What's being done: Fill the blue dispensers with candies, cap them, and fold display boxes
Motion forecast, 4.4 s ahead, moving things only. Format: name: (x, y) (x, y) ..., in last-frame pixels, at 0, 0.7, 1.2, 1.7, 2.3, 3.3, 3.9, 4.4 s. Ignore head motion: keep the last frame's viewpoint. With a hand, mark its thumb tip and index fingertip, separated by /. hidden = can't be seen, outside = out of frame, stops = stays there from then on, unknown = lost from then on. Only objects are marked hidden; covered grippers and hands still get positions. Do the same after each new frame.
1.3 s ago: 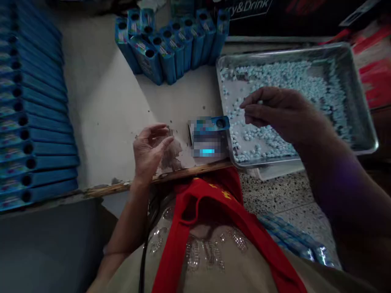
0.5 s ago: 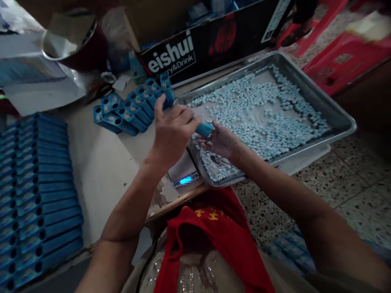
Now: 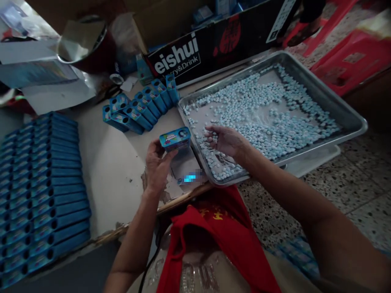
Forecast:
blue candy dispenser: (175, 140) (177, 159) (177, 159) (177, 159) (200, 143) (176, 161) stops
left hand: (178, 150)/(166, 141) (143, 179)/(132, 172) (143, 183)/(136, 178) (166, 174)/(154, 162) (197, 142)/(208, 138) (164, 172)/(151, 159) (149, 174)/(143, 168) (161, 174)/(153, 165)
right hand: (210, 128)/(207, 128) (197, 139)/(193, 136) (186, 139)/(186, 144) (186, 136)/(187, 144) (211, 125)/(206, 132) (202, 138)/(200, 140) (185, 154)/(185, 149) (181, 156)/(182, 153)

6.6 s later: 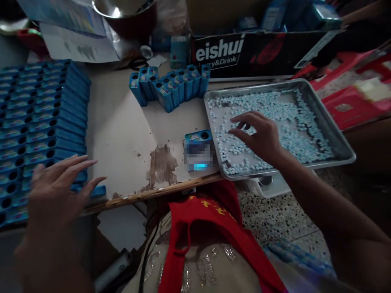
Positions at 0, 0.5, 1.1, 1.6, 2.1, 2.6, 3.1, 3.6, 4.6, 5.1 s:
blue candy dispenser: (198, 139) (198, 139) (198, 139) (199, 139) (235, 124) (238, 126) (199, 140) stops
left hand: (102, 176)/(96, 158) (136, 162)/(133, 155) (172, 156)/(165, 141) (201, 149)/(191, 135) (236, 134)/(231, 119) (240, 134)/(233, 122) (200, 148)/(192, 138) (190, 149)/(179, 133) (182, 154)/(175, 143) (189, 154)/(181, 141)
right hand: (228, 132)/(228, 125) (230, 146)/(228, 130) (251, 110)/(255, 120) (242, 116)/(243, 128) (273, 80)/(249, 93) (293, 87)/(267, 102) (248, 133)/(250, 130) (237, 138)/(235, 138) (226, 132)/(228, 130) (220, 133)/(221, 132)

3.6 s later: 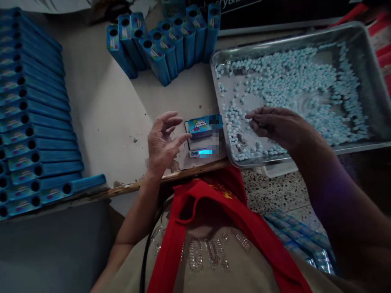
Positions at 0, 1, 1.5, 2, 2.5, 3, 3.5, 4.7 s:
left hand: (192, 134)/(178, 114) (182, 140)/(173, 126) (190, 140)/(181, 124) (183, 140)/(174, 128) (161, 130)/(152, 120) (151, 99)/(144, 95) (157, 100)/(152, 100) (169, 125)/(162, 121)
right hand: (251, 118)/(248, 118) (239, 112)/(241, 108) (232, 113)/(233, 112) (221, 118)/(212, 127) (236, 96)/(236, 101) (229, 134)/(222, 120) (237, 122)/(245, 122) (207, 122)/(210, 125)

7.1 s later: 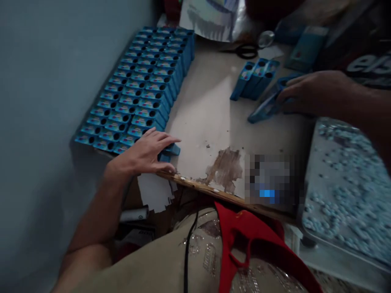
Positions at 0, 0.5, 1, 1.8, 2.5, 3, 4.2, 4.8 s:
blue candy dispenser: hidden (290, 165) (310, 169) (310, 169) (331, 170) outside (295, 171) (294, 171)
left hand: (174, 167)/(178, 146) (172, 157)/(183, 141) (210, 159)/(230, 144) (256, 165)/(257, 155) (314, 177)/(322, 159) (370, 190)/(387, 171) (296, 181)/(287, 160) (271, 157)/(265, 141)

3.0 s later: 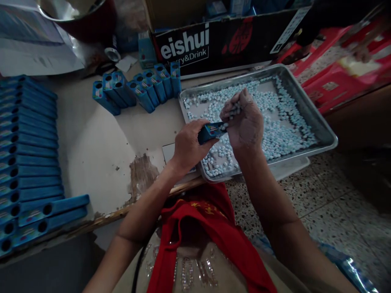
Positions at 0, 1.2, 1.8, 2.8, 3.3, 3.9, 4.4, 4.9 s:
blue candy dispenser: (212, 131) (174, 157) stops
left hand: (216, 140)/(211, 125) (178, 165)/(170, 151) (147, 161)/(137, 152) (159, 171)/(153, 158) (158, 170)/(152, 156) (160, 167)/(149, 150) (156, 175)/(150, 160) (154, 179)/(149, 166)
right hand: (219, 98)/(210, 96) (212, 135)/(217, 134) (208, 135)/(207, 133) (176, 156)/(180, 155) (184, 156)/(182, 156) (204, 142)/(206, 143) (186, 143)/(185, 142) (179, 155)/(184, 154)

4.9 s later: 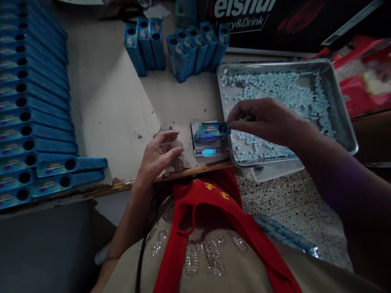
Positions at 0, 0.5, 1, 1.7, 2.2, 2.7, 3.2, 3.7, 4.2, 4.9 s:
left hand: (185, 149)/(178, 136) (182, 150)/(175, 137) (187, 143)/(180, 132) (181, 145)/(175, 133) (179, 145)/(174, 134) (187, 143)/(182, 132) (186, 142)/(179, 132) (211, 139)/(200, 122) (220, 136)/(209, 118) (221, 129)/(223, 127)
right hand: (226, 126)/(229, 127) (228, 118)/(227, 117) (241, 124)/(243, 124) (223, 128)/(226, 124) (239, 122)/(240, 122) (239, 143)/(233, 139) (245, 135)/(244, 131) (224, 130)/(223, 130) (256, 108)/(258, 109) (244, 107)/(245, 107)

